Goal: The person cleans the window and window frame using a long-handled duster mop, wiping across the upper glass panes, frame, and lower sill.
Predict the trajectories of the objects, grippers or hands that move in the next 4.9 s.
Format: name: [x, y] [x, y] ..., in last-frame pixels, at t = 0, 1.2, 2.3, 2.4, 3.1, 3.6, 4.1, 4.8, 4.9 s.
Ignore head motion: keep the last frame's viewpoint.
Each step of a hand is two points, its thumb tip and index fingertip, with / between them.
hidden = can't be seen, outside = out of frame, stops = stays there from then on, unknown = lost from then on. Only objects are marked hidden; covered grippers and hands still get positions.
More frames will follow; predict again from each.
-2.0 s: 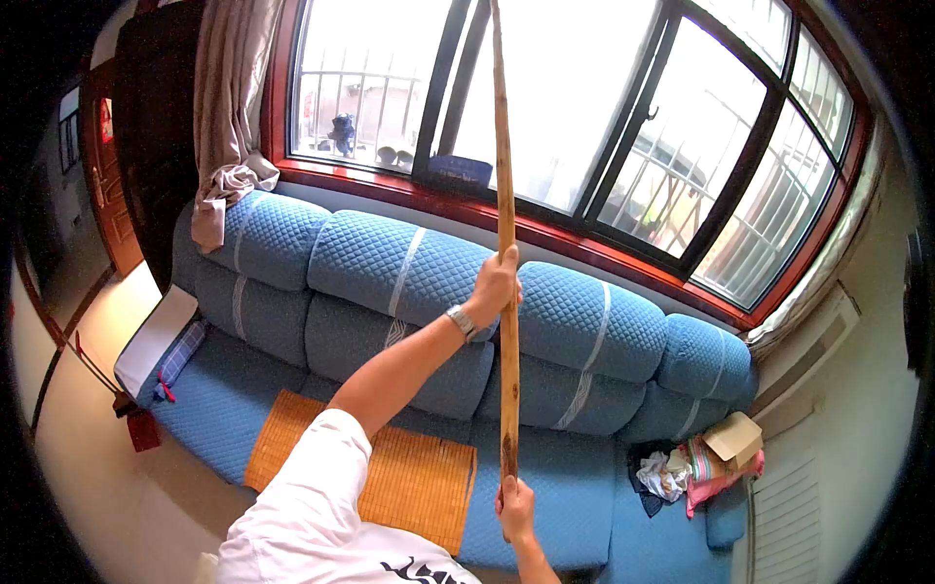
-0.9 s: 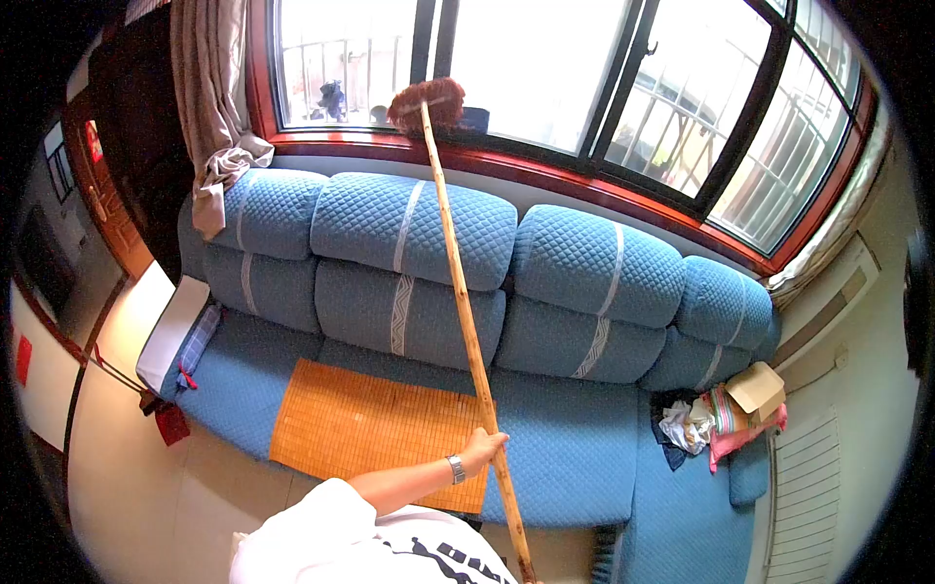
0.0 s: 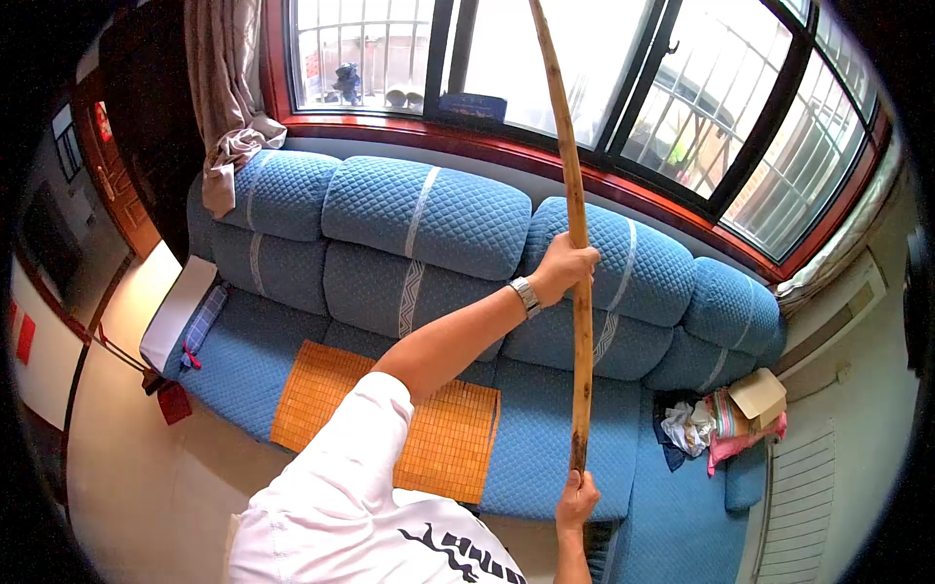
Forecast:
long wooden-handled duster mop: [574, 197] [506, 274] [514, 318] [516, 319] [515, 278] [577, 199] [563, 199] [524, 276] [528, 273]
left hand: [599, 253]/[592, 254] [532, 416]/[528, 423] [536, 459]/[531, 467] [536, 464]/[531, 472] [538, 427]/[531, 435] [597, 251]/[590, 252] [581, 291]/[573, 290] [534, 433]/[526, 440] [539, 434]/[531, 440]
right hand: [575, 472]/[573, 487] [523, 567]/[525, 570] outside outside [523, 576]/[526, 577] [555, 471]/[554, 485] [540, 492]/[537, 505] [506, 559]/[509, 561] [505, 560]/[508, 562]

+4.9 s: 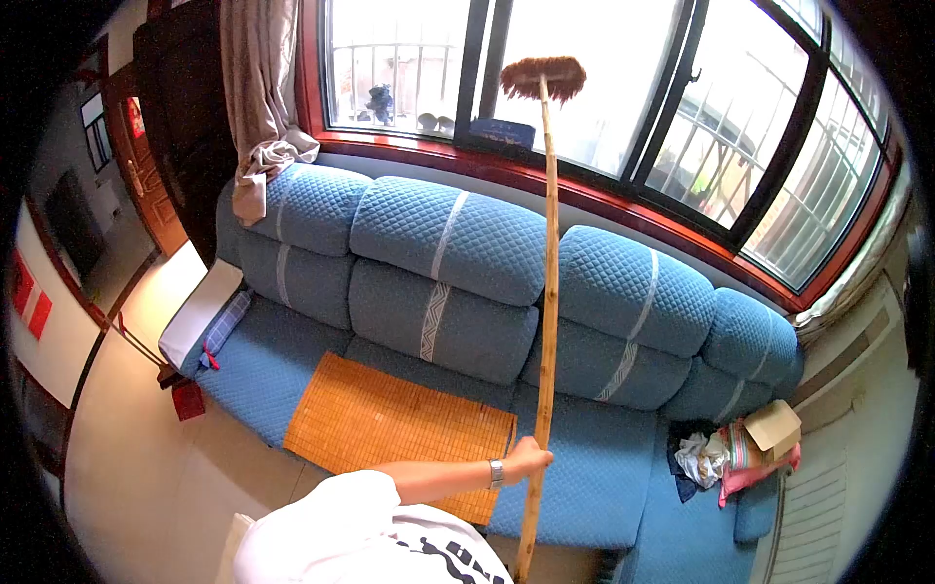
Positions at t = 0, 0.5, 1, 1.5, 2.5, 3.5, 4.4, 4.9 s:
long wooden-handled duster mop: [551, 299] [605, 213] [591, 182] [570, 174] [597, 229] [714, 296] [711, 281] [741, 272]
left hand: [552, 457]/[544, 463] [616, 359]/[621, 358] [617, 259]/[604, 256] [597, 241]/[586, 231] [601, 395]/[592, 387] [680, 438]/[675, 427] [679, 412]/[673, 407] [748, 310]/[739, 310]
right hand: [508, 580]/[511, 582] [526, 537]/[531, 540] [538, 456]/[549, 460] [531, 449]/[544, 448] [519, 535]/[525, 534] [557, 552]/[565, 551] [548, 533]/[552, 538] [612, 463]/[617, 473]

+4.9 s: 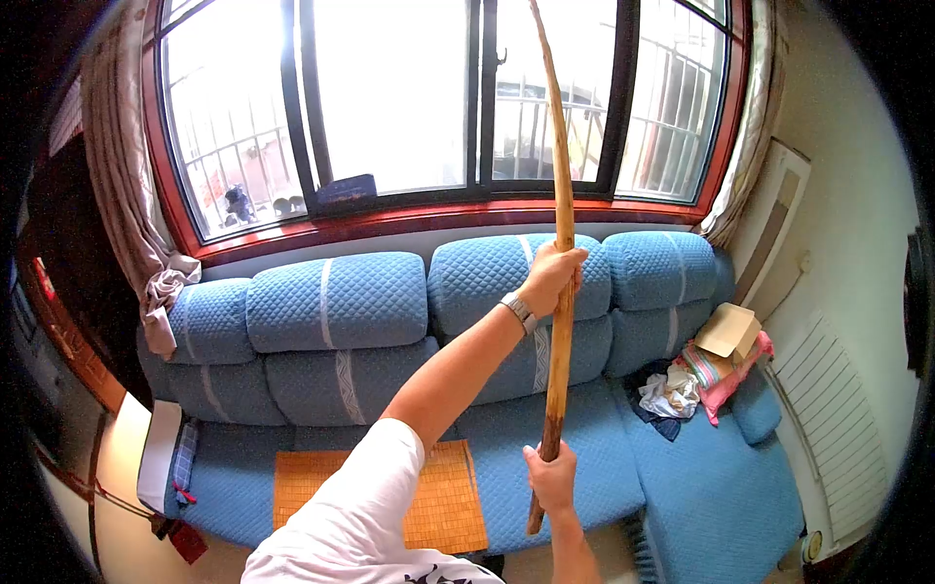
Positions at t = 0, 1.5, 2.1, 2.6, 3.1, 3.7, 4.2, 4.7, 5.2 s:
long wooden-handled duster mop: [564, 219] [549, 333] [539, 371] [502, 379] [461, 387] [537, 395] [654, 395] [651, 363] [541, 382]
left hand: [589, 250]/[579, 255] [569, 434]/[563, 437] [562, 473]/[557, 479] unknown
right hand: [527, 451]/[538, 458] outside outside unknown

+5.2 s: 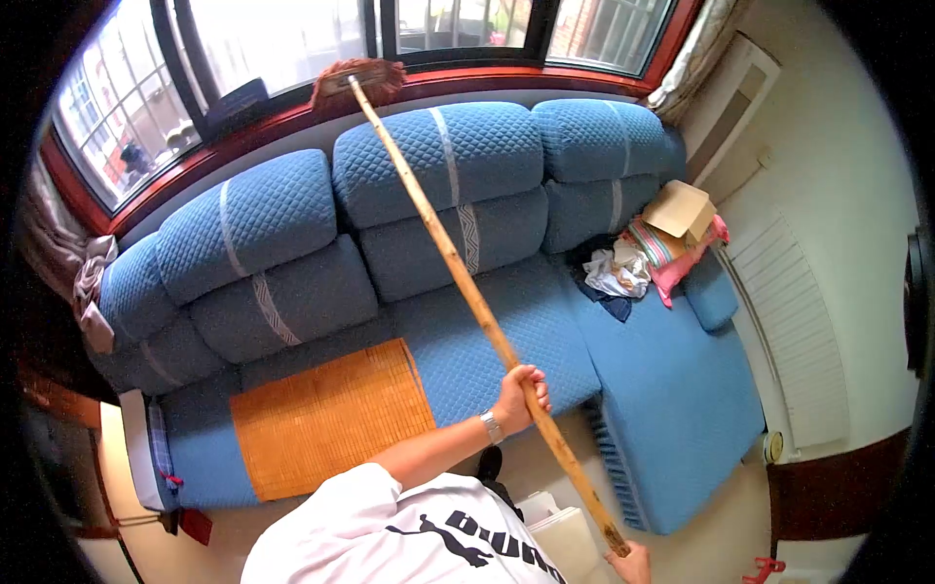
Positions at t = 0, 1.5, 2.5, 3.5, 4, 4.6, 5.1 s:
long wooden-handled duster mop: [460, 274] [673, 226] [658, 251] [629, 243] [515, 258] [445, 279] [378, 290]
left hand: [531, 367]/[539, 379] [574, 341]/[563, 350] [540, 375]/[537, 383] [665, 311]/[661, 319] [616, 357]/[612, 360] [542, 334]/[539, 340] [455, 316]/[459, 325]
right hand: [607, 553]/[616, 548] [672, 373]/[668, 393] [647, 435]/[652, 439] [683, 501]/[689, 489] [682, 483]/[682, 473] [676, 468]/[674, 463] [639, 451]/[635, 447]

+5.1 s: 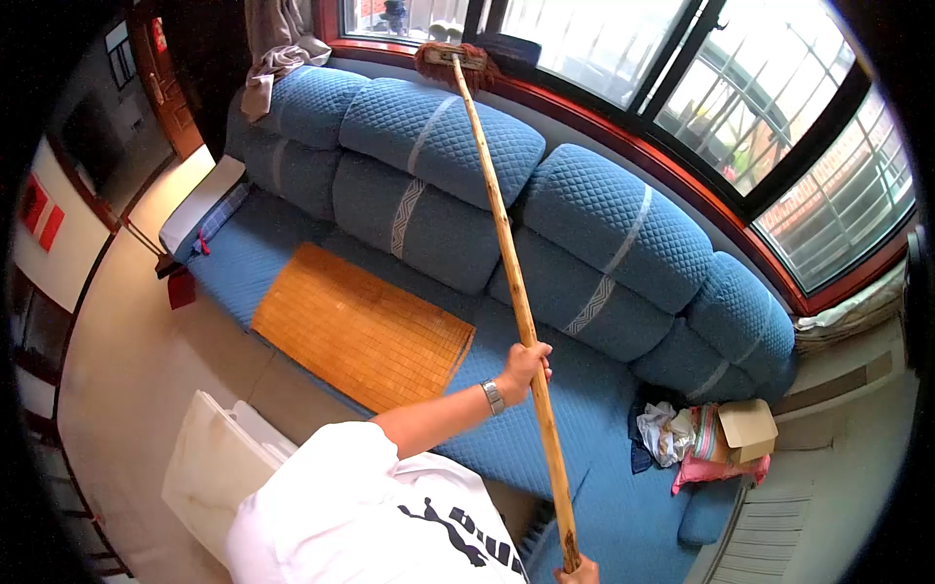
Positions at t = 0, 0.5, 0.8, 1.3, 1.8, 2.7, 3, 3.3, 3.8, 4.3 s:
long wooden-handled duster mop: [514, 274] [471, 234] [446, 222] [373, 180] [327, 174] [472, 239] [492, 245] [457, 231] [417, 217] [387, 214]
left hand: [549, 345]/[544, 354] [459, 291]/[473, 314] [400, 326]/[412, 345] [350, 344]/[368, 360] [343, 341]/[359, 356] [482, 323]/[500, 347] [524, 355]/[534, 383] [491, 335]/[499, 362] [464, 323]/[460, 334] [430, 289]/[429, 306]
right hand: [567, 566]/[566, 560] [524, 485]/[532, 483] [509, 453]/[520, 450] [421, 357]/[435, 352] [345, 320]/[357, 318] [523, 491]/[531, 486] [554, 516]/[560, 511] [514, 478]/[527, 470] [474, 460]/[485, 458] [440, 434]/[447, 433]

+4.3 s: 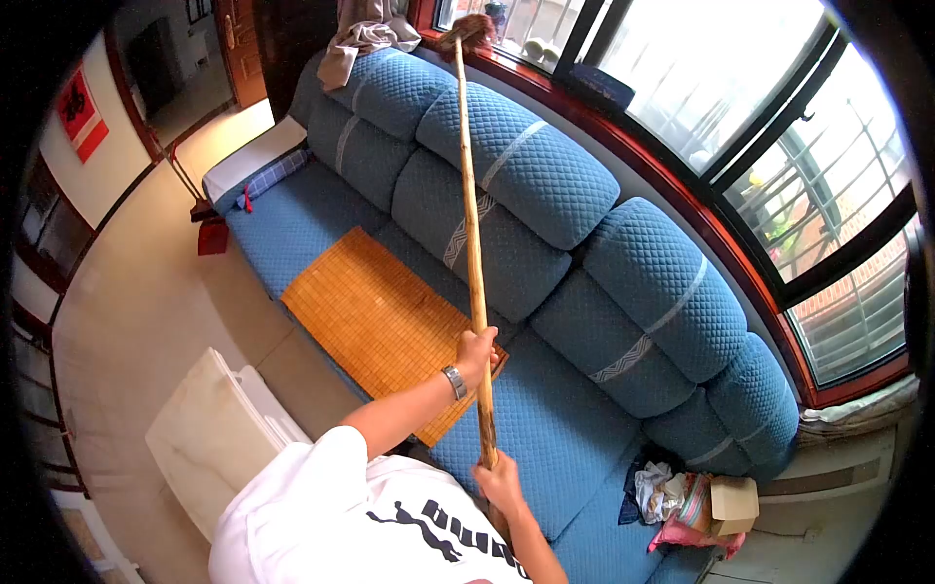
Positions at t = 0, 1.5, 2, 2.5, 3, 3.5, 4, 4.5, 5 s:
long wooden-handled duster mop: [472, 237] hidden hidden [788, 282] [844, 317] [851, 333] [810, 366] [753, 371] [736, 379]

